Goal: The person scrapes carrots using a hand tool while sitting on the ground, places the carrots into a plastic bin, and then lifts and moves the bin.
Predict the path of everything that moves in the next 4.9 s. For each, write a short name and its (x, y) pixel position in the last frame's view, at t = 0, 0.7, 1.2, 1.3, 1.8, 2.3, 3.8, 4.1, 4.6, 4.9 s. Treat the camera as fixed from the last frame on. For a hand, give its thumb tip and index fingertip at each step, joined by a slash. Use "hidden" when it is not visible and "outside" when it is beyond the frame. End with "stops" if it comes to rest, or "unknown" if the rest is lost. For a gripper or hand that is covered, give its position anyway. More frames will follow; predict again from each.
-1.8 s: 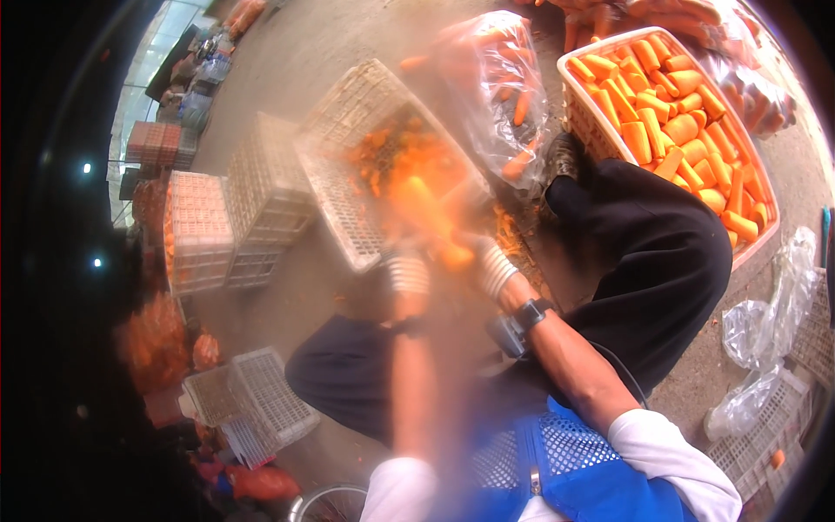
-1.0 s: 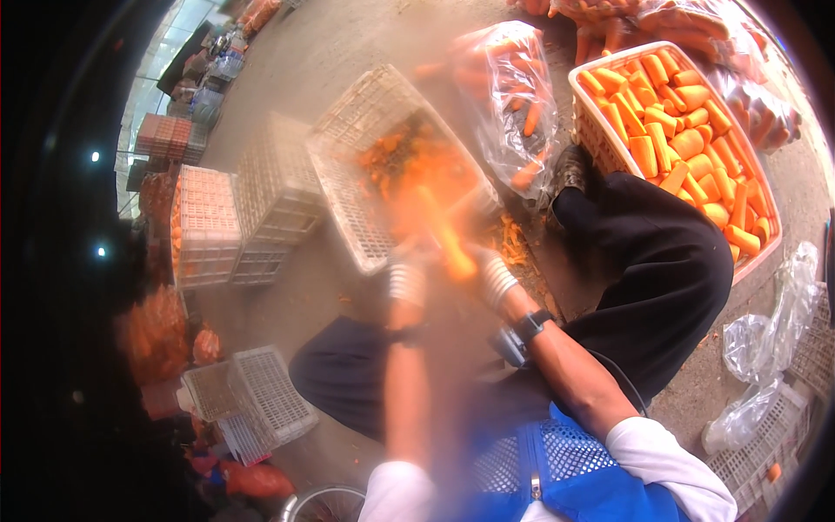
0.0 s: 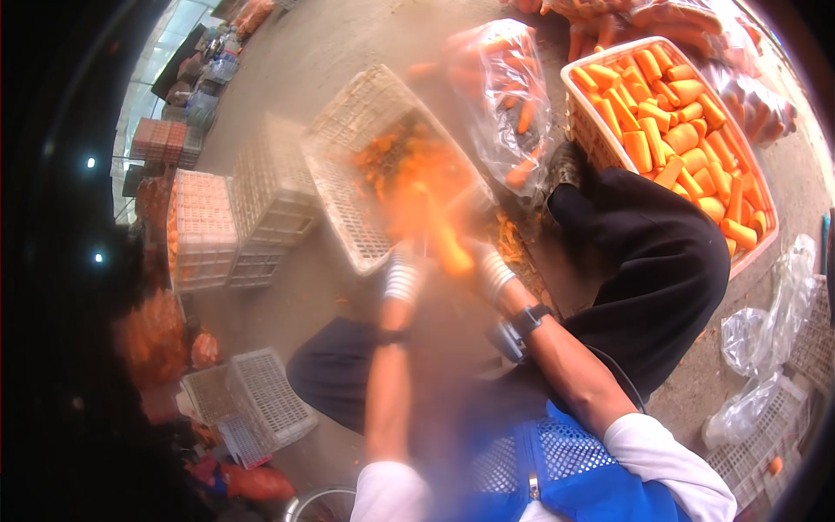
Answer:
large orange carrot: (441, 235) (438, 227) (440, 219) (427, 225) (447, 208) (454, 214) (447, 222) (453, 226) (456, 223) (467, 223)
left hand: (430, 252)/(423, 243) (455, 307)/(447, 300) (452, 288)/(444, 284) (438, 290)/(432, 287) (453, 265)/(447, 264) (431, 270)/(430, 265) (409, 255)/(413, 253) (426, 246)/(425, 247) (434, 250)/(433, 253) (436, 237)/(436, 240)
right hand: (462, 235)/(441, 242) (466, 229)/(448, 232) (465, 222)/(454, 228) (446, 235)/(446, 236) (451, 241)/(472, 218) (474, 213)/(460, 217) (473, 222)/(457, 228) (474, 229)/(458, 232) (478, 227)/(461, 228) (488, 230)/(471, 232)

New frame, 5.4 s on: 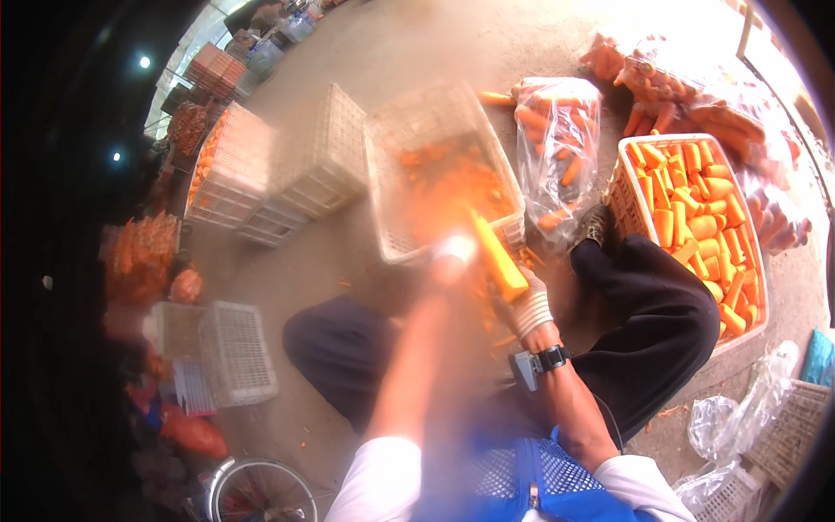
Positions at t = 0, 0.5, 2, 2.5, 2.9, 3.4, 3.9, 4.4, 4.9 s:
metal peeling knife: hidden (451, 234) hidden hidden hidden (455, 251) hidden hidden hidden
left hand: (464, 235)/(464, 234) (453, 252)/(450, 254) (457, 251)/(455, 249) (464, 261)/(462, 265) (460, 243)/(461, 243) (467, 260)/(462, 260) (483, 270)/(477, 276) (467, 248)/(469, 241) (456, 247)/(454, 246)
right hand: (519, 266)/(501, 264) (524, 263)/(507, 260) (519, 259)/(503, 258) (522, 259)/(506, 257) stops

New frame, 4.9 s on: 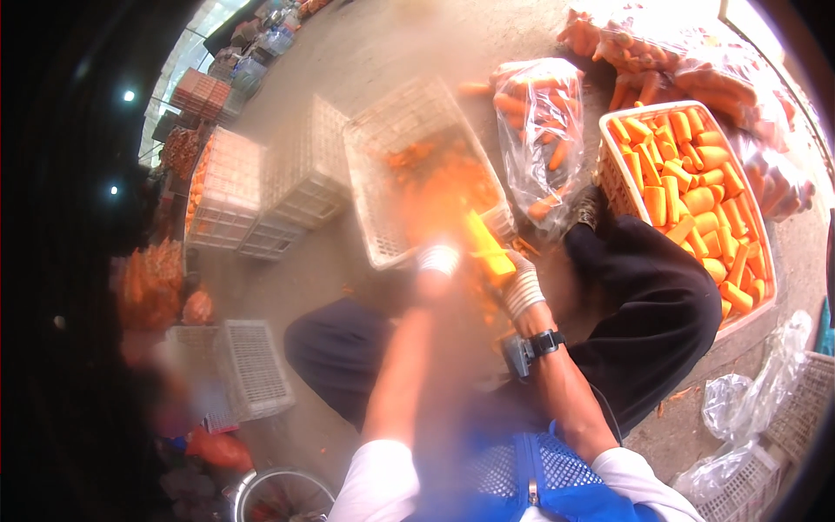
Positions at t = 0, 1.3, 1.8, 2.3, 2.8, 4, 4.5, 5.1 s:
large orange carrot: (485, 243) (479, 249) (487, 238) (488, 236) (488, 239) (480, 240) (482, 221) (499, 241)
metal peeling knife: hidden (433, 241) hidden hidden hidden hidden hidden (414, 255)
left hand: (450, 244)/(449, 244) (447, 253)/(444, 252) (473, 300)/(469, 297) (477, 279)/(473, 280) (476, 284)/(473, 282) (465, 255)/(463, 254) (453, 269)/(455, 275) (451, 259)/(441, 251)
right hand: (511, 248)/(499, 246) (507, 249)/(492, 249) (511, 250)/(493, 251) (508, 248)/(493, 249) (506, 252)/(494, 253) (499, 262)/(488, 264) (482, 268)/(478, 255) (512, 241)/(509, 245)

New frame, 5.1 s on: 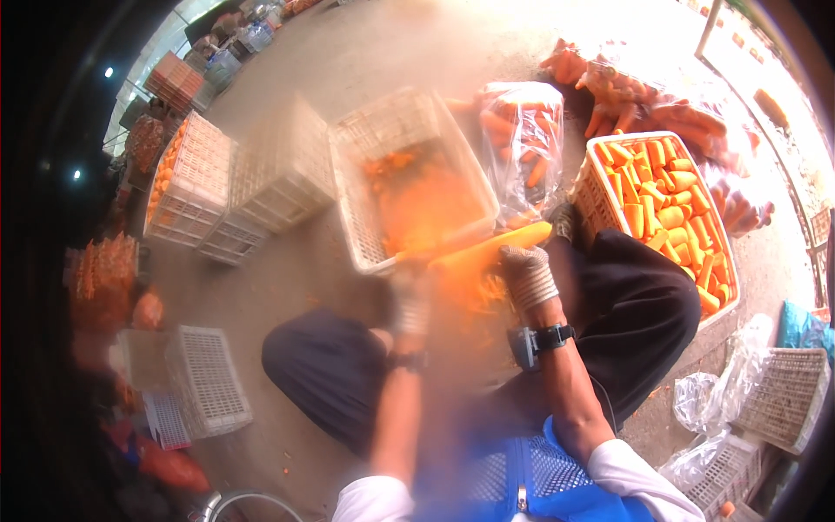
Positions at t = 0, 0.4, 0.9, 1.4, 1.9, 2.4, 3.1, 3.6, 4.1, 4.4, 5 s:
large orange carrot: (492, 248) (478, 257) (467, 280) (451, 245) (458, 242) (456, 250) (453, 247) (463, 251) (456, 250) (459, 250) (450, 261)
metal peeling knife: (399, 261) (394, 243) (374, 234) (387, 258) (404, 234) (386, 216) (387, 209) (419, 211) (387, 204) (388, 193) (382, 193)
left hand: (439, 266)/(427, 258) (420, 247)/(424, 251) (397, 247)/(404, 244) (403, 235)/(404, 239) (410, 245)/(406, 242) (400, 218)/(396, 218) (384, 207)/(404, 214) (450, 217)/(439, 215) (402, 200)/(392, 192) (414, 206)/(400, 193) (399, 188)/(387, 185)
right hand: (504, 248)/(502, 252) (489, 266)/(488, 260) (494, 274)/(483, 267) (475, 273)/(465, 276) (481, 267)/(472, 272) (464, 272)/(459, 279) (462, 273)/(458, 282) (468, 273)/(466, 263) (463, 277)/(460, 260) (467, 277)/(468, 263) (454, 290)/(455, 293)

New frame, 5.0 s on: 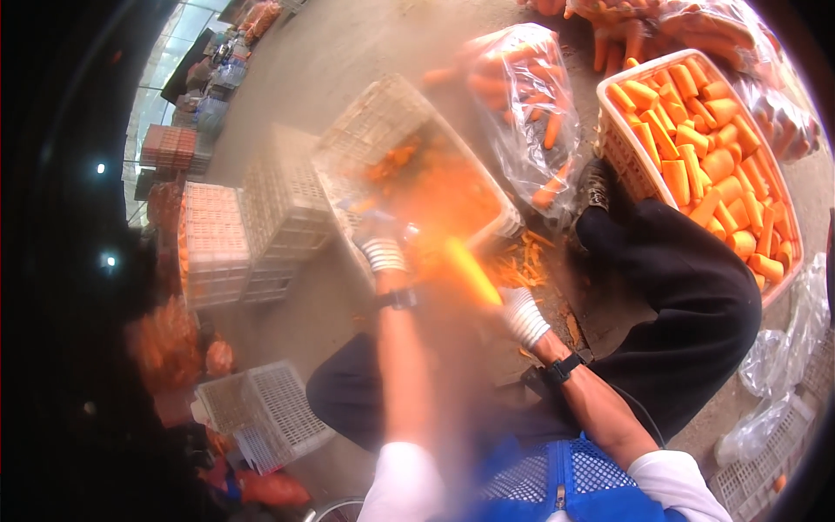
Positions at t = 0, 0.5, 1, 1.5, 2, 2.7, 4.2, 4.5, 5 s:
large orange carrot: (471, 273) (462, 275) (467, 276) (472, 274) (483, 271) (476, 277) (488, 265) stops
metal peeling knife: (380, 219) (377, 225) (400, 237) (388, 228) (417, 244) (407, 235) (395, 228) (394, 230) (424, 247)
left hand: (395, 208)/(383, 207) (395, 222)/(381, 215) (403, 241)/(417, 246) (414, 227)/(406, 225) (433, 235)/(427, 229) (394, 234)/(418, 239) (404, 231)/(395, 225) (409, 232)/(402, 231) (440, 243)/(429, 240)
right hand: (481, 305)/(485, 306) (482, 305)/(487, 293) (487, 310)/(484, 311) (487, 306)/(492, 293) (493, 296)/(501, 290) (490, 307)/(489, 302) (498, 300)/(507, 294) (496, 302)/(503, 297) (498, 297)/(496, 297)

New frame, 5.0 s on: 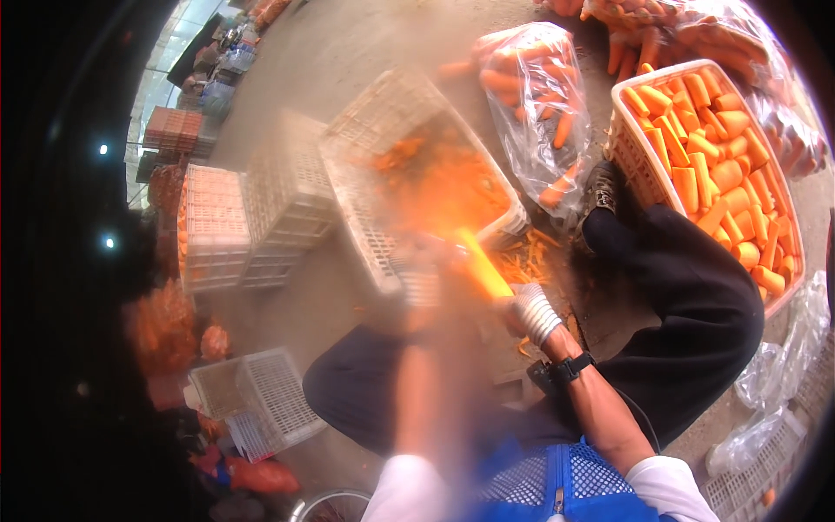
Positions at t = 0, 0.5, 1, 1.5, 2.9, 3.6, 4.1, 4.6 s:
large orange carrot: (483, 266) (480, 262) (475, 270) (461, 276) (506, 247) (507, 232) (513, 220) (554, 196)
metal peeling knife: (420, 243) (388, 226) (375, 224) (374, 231) (451, 267) (466, 288) (468, 298) (446, 263)
left hand: (437, 239)/(425, 235) (406, 234)/(397, 223) (389, 225)/(377, 215) (396, 221)/(383, 213) (458, 285)/(463, 268) (486, 303)/(483, 282) (484, 326)/(476, 296) (499, 262)/(497, 250)
right hand: (494, 297)/(492, 297) (494, 302)/(495, 306) (488, 306)/(490, 313) (483, 301)/(488, 306) (499, 292)/(498, 285) (500, 285)/(507, 269) (506, 278)/(519, 263) (560, 273)/(568, 238)

